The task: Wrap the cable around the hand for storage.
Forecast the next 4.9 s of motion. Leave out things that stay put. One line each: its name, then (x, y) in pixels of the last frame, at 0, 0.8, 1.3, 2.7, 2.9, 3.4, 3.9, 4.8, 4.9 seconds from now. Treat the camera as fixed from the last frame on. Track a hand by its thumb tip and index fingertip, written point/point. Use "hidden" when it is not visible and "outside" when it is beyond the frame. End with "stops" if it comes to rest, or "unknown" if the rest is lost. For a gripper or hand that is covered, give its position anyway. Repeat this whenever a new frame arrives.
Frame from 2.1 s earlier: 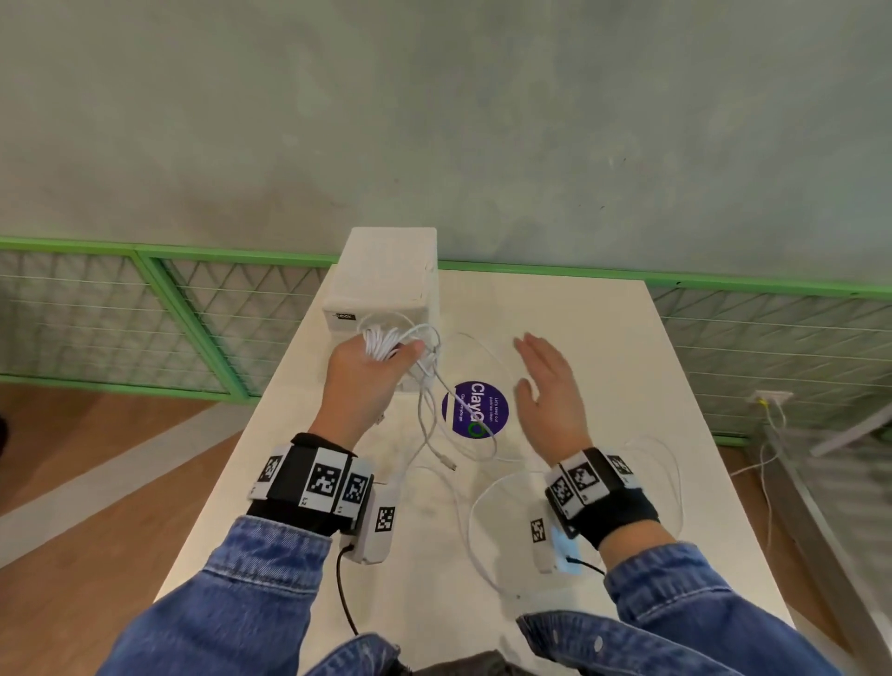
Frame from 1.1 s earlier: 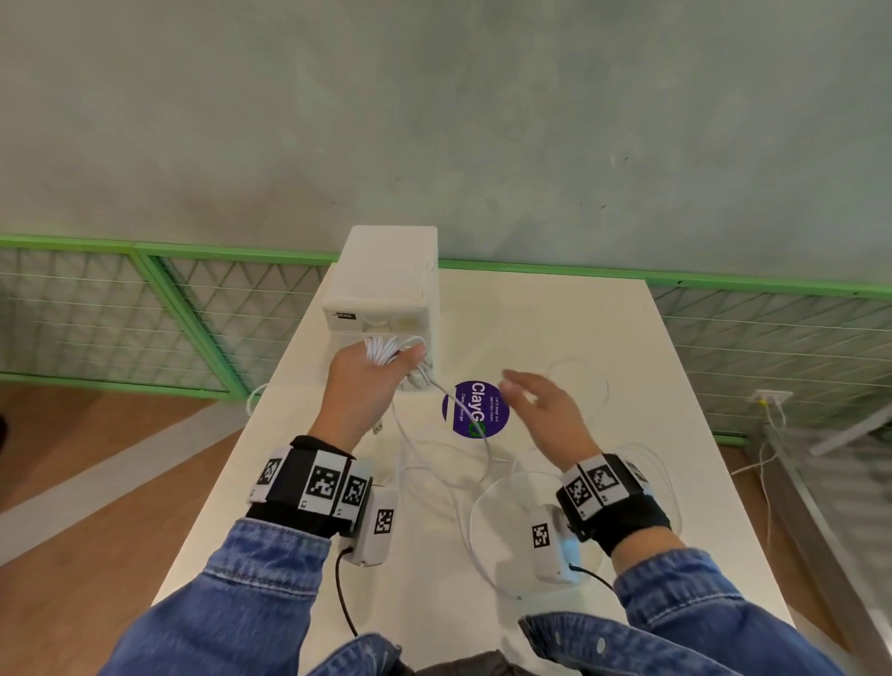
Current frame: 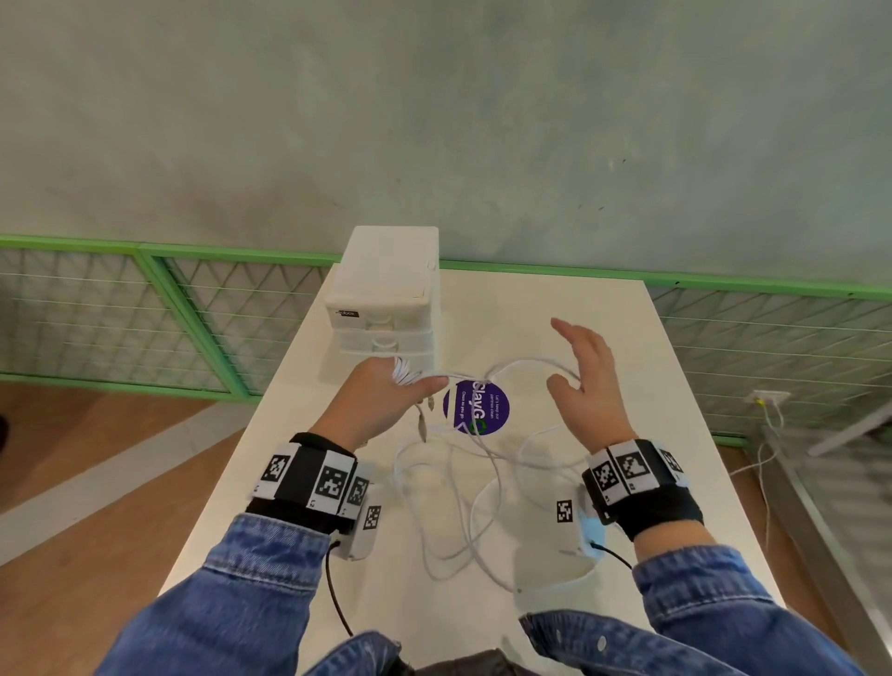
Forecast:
white USB cable bundle: (432, 390) (440, 398) (415, 372) (423, 358) (430, 369) (438, 386) (424, 386) (436, 391) (438, 390)
left hand: (445, 373)/(411, 392) (432, 407)/(414, 415) (386, 365)/(369, 384) (443, 342)/(430, 350) (447, 357)/(432, 361) (462, 374)/(432, 402) (396, 360)/(384, 383) (353, 370)/(338, 403) (345, 361)/(338, 393)
right hand: (553, 378)/(548, 325) (499, 377)/(488, 373) (516, 377)/(516, 381) (470, 384)/(465, 381) (487, 400)/(463, 388) (475, 367)/(488, 368) (523, 350)/(519, 369) (557, 367)/(594, 354) (556, 387)/(590, 379)

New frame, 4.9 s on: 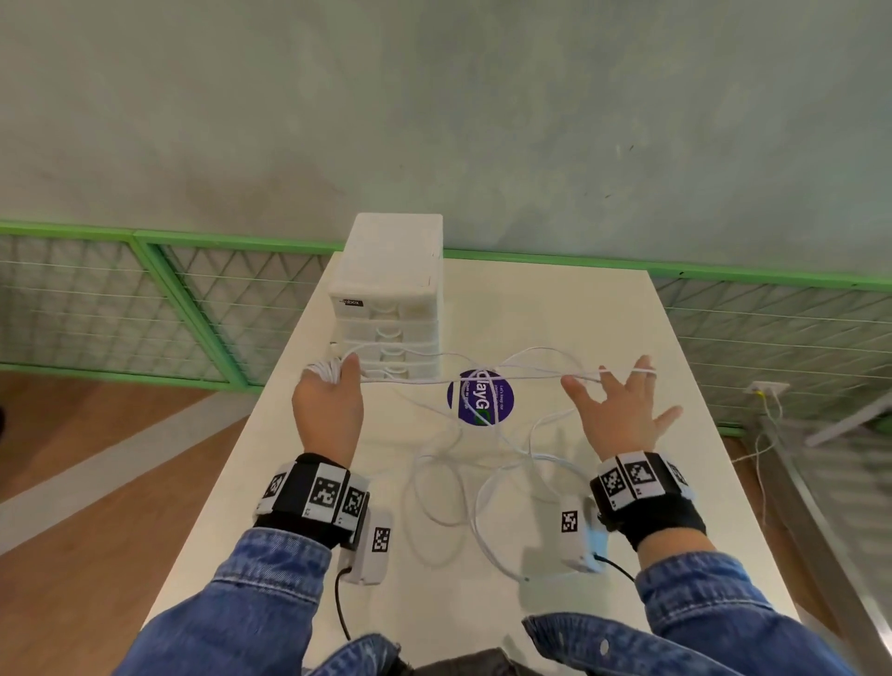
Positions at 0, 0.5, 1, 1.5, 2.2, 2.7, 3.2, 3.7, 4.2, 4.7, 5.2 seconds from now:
white USB cable bundle: (446, 381) (429, 400) (429, 400) (433, 397) (416, 401) (421, 397) (426, 379) (407, 404) (428, 374) (402, 399) (435, 359)
left hand: (352, 351)/(345, 383) (392, 347)/(378, 379) (331, 337)/(324, 362) (392, 335)/(376, 367) (445, 392)/(400, 403) (413, 400)/(400, 414) (435, 372)/(420, 393) (388, 408)/(372, 423) (444, 375)/(428, 391) (399, 393)/(382, 415) (449, 362)/(434, 377)
right hand: (565, 378)/(598, 369) (495, 393)/(495, 378) (576, 398)/(568, 393) (553, 441)/(527, 427) (505, 390)/(515, 338) (552, 320)/(549, 303) (497, 363)/(485, 346) (621, 320)/(596, 317) (459, 355)/(458, 386) (576, 312)/(552, 309) (465, 374)/(462, 353)

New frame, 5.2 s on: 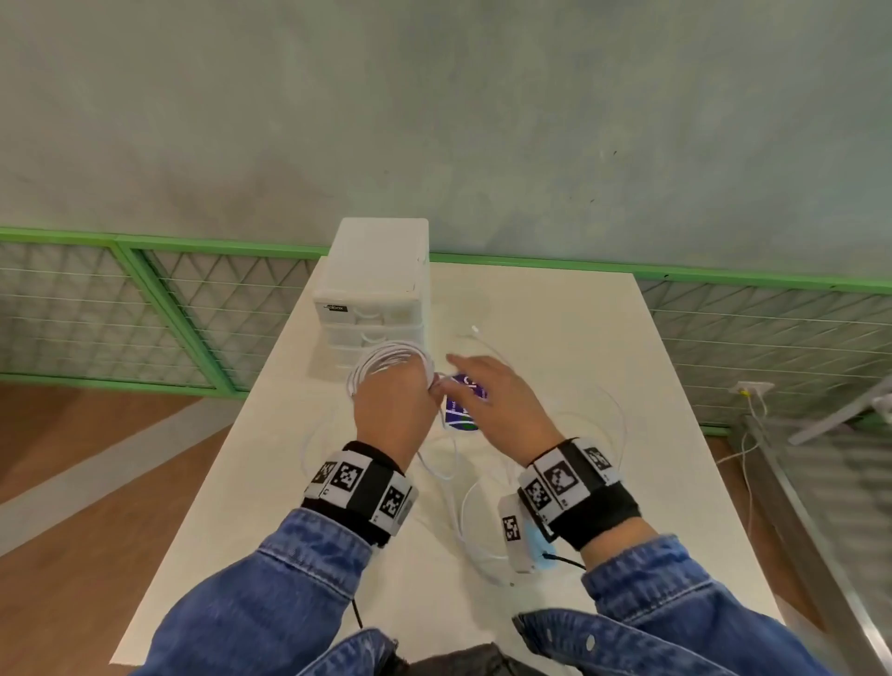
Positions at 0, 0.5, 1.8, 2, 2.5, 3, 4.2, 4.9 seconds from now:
white USB cable bundle: (418, 365) (376, 416) (412, 414) (435, 382) (461, 374) (473, 361) (461, 365) (445, 386)
left hand: (433, 368)/(418, 384) (369, 415)/(352, 430) (434, 428)/(399, 418) (457, 388)/(428, 401) (489, 377)/(455, 400) (475, 300)/(506, 337) (494, 384)/(481, 377) (481, 338)/(476, 366)
right hand: (448, 380)/(446, 359) (600, 316)/(587, 308) (520, 348)/(552, 331) (438, 431)/(435, 371) (492, 382)/(466, 381) (466, 374)/(452, 367) (478, 339)/(467, 329) (475, 330)/(465, 363)

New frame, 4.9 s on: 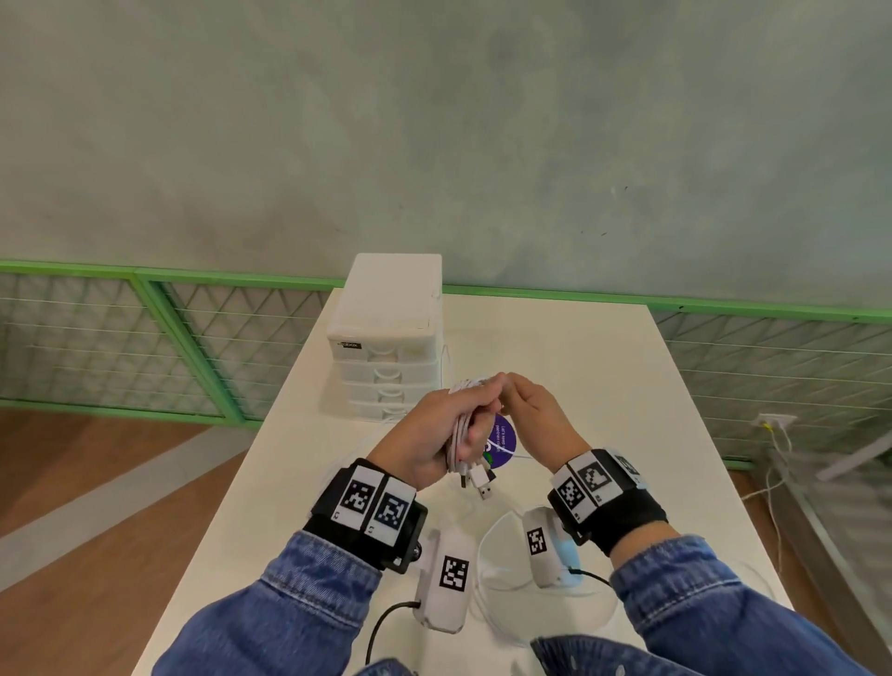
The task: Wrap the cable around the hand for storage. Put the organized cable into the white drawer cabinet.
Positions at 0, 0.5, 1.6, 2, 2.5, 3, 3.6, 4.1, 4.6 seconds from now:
white USB cable bundle: (463, 432) (469, 440) (398, 390) (453, 428) (466, 398) (414, 352) (467, 437) (474, 426) (435, 398)
left hand: (501, 383)/(497, 413) (483, 370)/(522, 390) (433, 380)/(440, 377) (493, 417)/(478, 462) (451, 339)/(493, 356) (375, 301)/(429, 300) (484, 372)/(499, 433) (482, 402)/(510, 406) (421, 335)/(444, 325)
right hand: (494, 373)/(483, 407) (489, 403)/(476, 421) (429, 463)/(418, 463) (479, 409)/(473, 406) (469, 430)/(460, 441) (452, 448)/(437, 448) (487, 400)/(481, 388) (490, 402)/(469, 394) (462, 460)/(447, 470)

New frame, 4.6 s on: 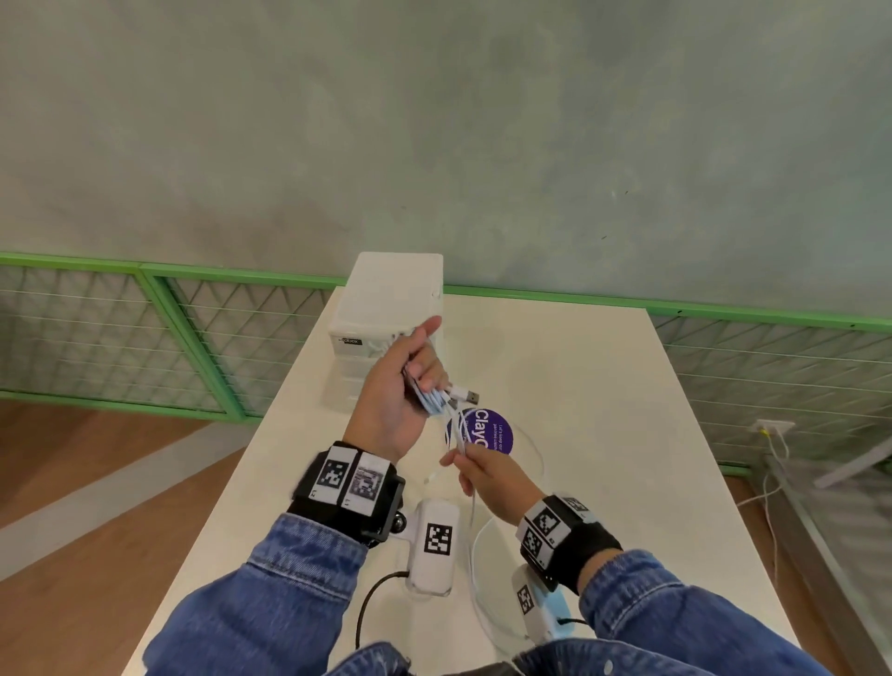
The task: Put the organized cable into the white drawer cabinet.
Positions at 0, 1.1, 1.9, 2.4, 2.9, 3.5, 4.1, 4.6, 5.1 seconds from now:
white USB cable bundle: (432, 393) (449, 427) (386, 331) (431, 421) (419, 392) (448, 419) (434, 359) (375, 361) (449, 415)
left hand: (419, 331)/(442, 322) (481, 396)/(489, 438) (378, 292)/(413, 296) (475, 410)/(450, 454) (454, 382)/(434, 404) (487, 381)/(472, 426) (402, 288)/(449, 308) (418, 348)/(411, 395) (460, 356)/(467, 434)
right hand: (458, 455)/(443, 466) (495, 393)/(477, 375) (448, 466)/(435, 479) (478, 414)/(491, 432) (487, 394)/(478, 370) (486, 386)/(460, 374) (456, 461)/(440, 460) (446, 428)/(428, 428) (482, 380)/(465, 354)

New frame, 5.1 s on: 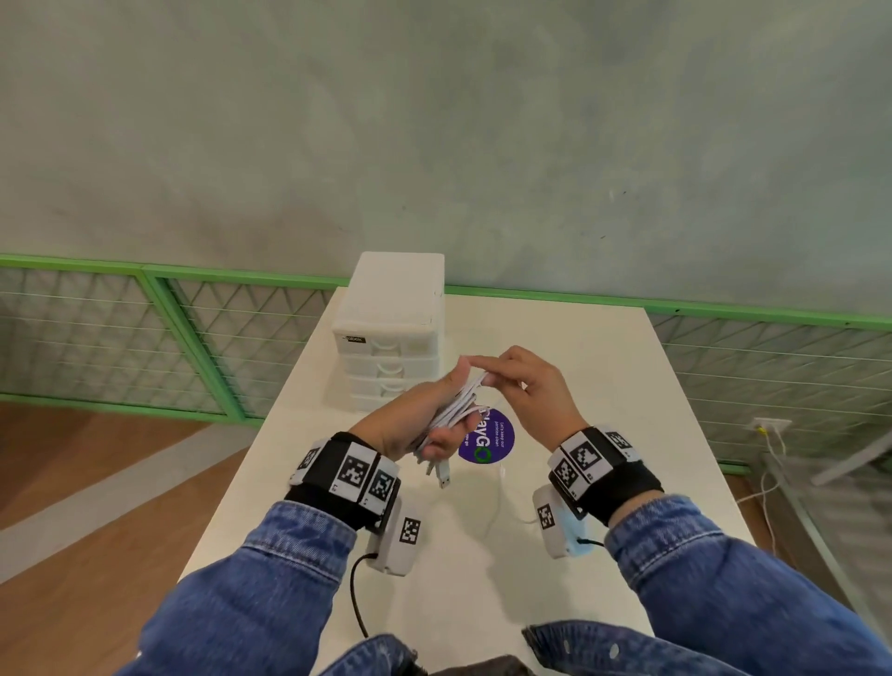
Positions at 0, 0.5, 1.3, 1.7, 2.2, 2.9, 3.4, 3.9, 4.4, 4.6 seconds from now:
white USB cable bundle: (454, 408) (463, 412) (427, 368) (380, 346) (434, 416) (483, 413) (488, 413) (504, 392) (511, 420) (501, 433)
left hand: (466, 350)/(472, 427) (474, 339)/(500, 420) (395, 304)/(451, 302) (410, 330)/(416, 335) (474, 376)/(461, 433) (509, 400)/(499, 414) (500, 374)/(494, 389) (498, 357)/(492, 373) (505, 405)/(499, 418) (504, 401)/(495, 413)
right hand: (486, 375)/(470, 350) (487, 361)/(476, 336) (463, 438)/(444, 435) (425, 444)/(415, 443) (462, 407)/(457, 409) (515, 345)/(466, 378) (509, 352)/(490, 371) (549, 366)/(495, 368) (542, 378)/(501, 391) (525, 381)/(499, 405)

